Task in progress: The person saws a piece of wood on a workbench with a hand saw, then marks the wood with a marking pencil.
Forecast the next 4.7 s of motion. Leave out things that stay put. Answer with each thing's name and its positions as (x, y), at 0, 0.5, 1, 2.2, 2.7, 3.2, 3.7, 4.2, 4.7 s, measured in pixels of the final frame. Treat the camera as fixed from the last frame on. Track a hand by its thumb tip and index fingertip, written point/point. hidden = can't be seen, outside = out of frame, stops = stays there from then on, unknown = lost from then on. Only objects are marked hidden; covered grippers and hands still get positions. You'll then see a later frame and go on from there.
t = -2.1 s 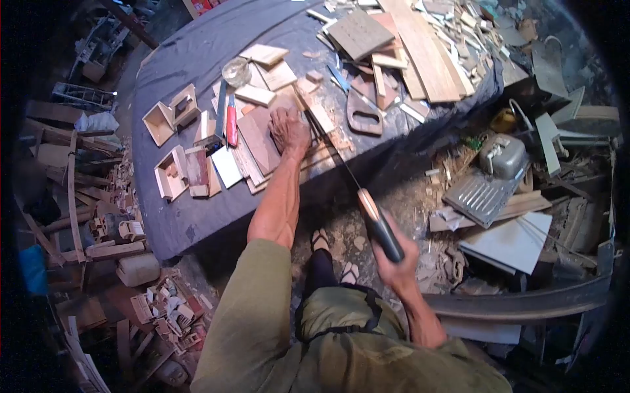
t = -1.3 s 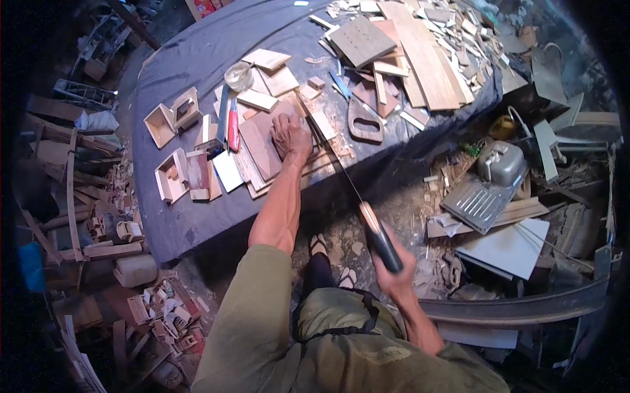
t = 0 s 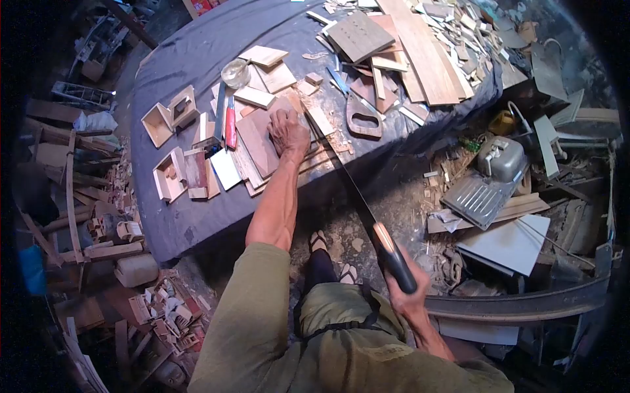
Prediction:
hand saw with black and orange handle: (362, 199) (344, 167) (346, 173) (357, 187) (346, 174) (361, 205) (359, 203) (357, 195) (349, 179)
right hand: (388, 269)/(393, 240) (370, 237)/(373, 204) (371, 243)/(377, 209) (380, 259)/(387, 223) (371, 243)/(375, 211) (384, 274)/(391, 244) (383, 272)/(390, 241) (381, 263)/(389, 233) (376, 250)/(381, 215)

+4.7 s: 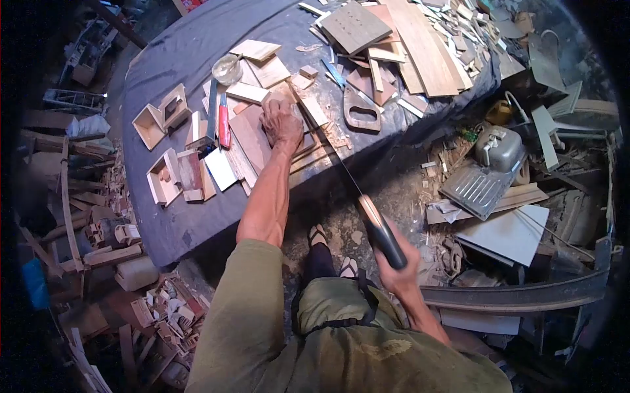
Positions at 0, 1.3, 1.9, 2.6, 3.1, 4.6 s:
hand saw with black and orange handle: (350, 178) (365, 200) (358, 189) (342, 168) (345, 175) (349, 158)
right hand: (379, 250)/(385, 215) (393, 273)/(401, 240) (384, 260)/(392, 226) (367, 238)/(374, 204) (369, 244)/(378, 211) (370, 224)/(381, 191)

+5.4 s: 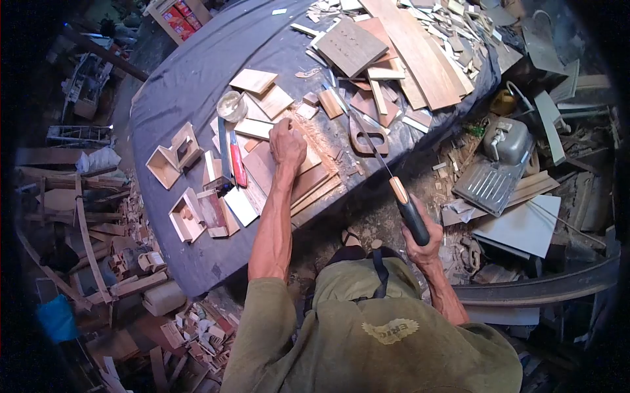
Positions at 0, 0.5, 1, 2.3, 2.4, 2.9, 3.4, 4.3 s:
hand saw with black and orange handle: (381, 159) (388, 136) (383, 110) (332, 107) (335, 108) (334, 108) (340, 113) (340, 113)
small light wooden block: (330, 103) (335, 105) hidden (281, 160) (282, 161) (281, 174) (255, 197) (252, 214)
left hand: (295, 132)/(292, 123) (325, 105)/(330, 91) (323, 98)/(326, 92) (261, 148)/(288, 139) (264, 149)/(286, 141) (267, 166)/(290, 166) (255, 202)/(243, 193) (251, 220)/(246, 214)
right hand: (406, 227)/(414, 196) (413, 199)/(423, 166) (415, 168)/(419, 135) (354, 163)/(350, 132) (355, 166)/(350, 133) (364, 176)/(348, 139) (267, 160)/(263, 147) (231, 162)/(245, 142)

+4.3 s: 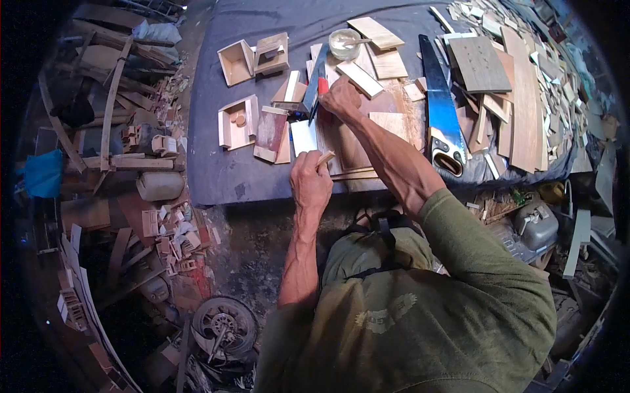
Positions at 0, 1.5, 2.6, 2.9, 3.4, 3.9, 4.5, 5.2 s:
small light wooden block: (324, 159) (361, 153) (368, 155) (366, 157) (371, 159) (369, 158) (374, 158) (375, 168)
red utility knife: (323, 86) (391, 160) (374, 171) (379, 174) (394, 168) (387, 171) (377, 175) (400, 176)
left hand: (320, 165)/(320, 157) (356, 158)/(357, 142) (366, 160)/(360, 158) (363, 156)/(360, 147) (368, 163)/(364, 158) (365, 157)/(364, 151) (373, 159)/(367, 159) (372, 172)/(370, 156)
right hand: (320, 95)/(344, 84) (389, 168)/(384, 171) (380, 180)/(383, 185) (384, 181)/(386, 183) (381, 172)/(381, 171) (389, 176)/(389, 176) (378, 185)/(382, 187) (391, 172)/(385, 171)

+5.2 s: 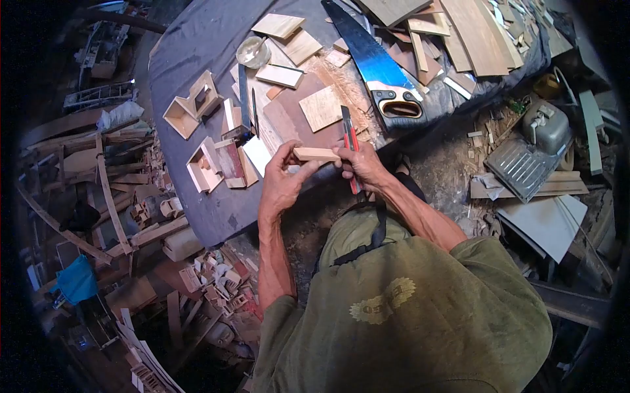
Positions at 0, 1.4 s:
red utility knife: (351, 147) (330, 155)
right hand: (335, 149)/(331, 150) (329, 169)/(334, 165)

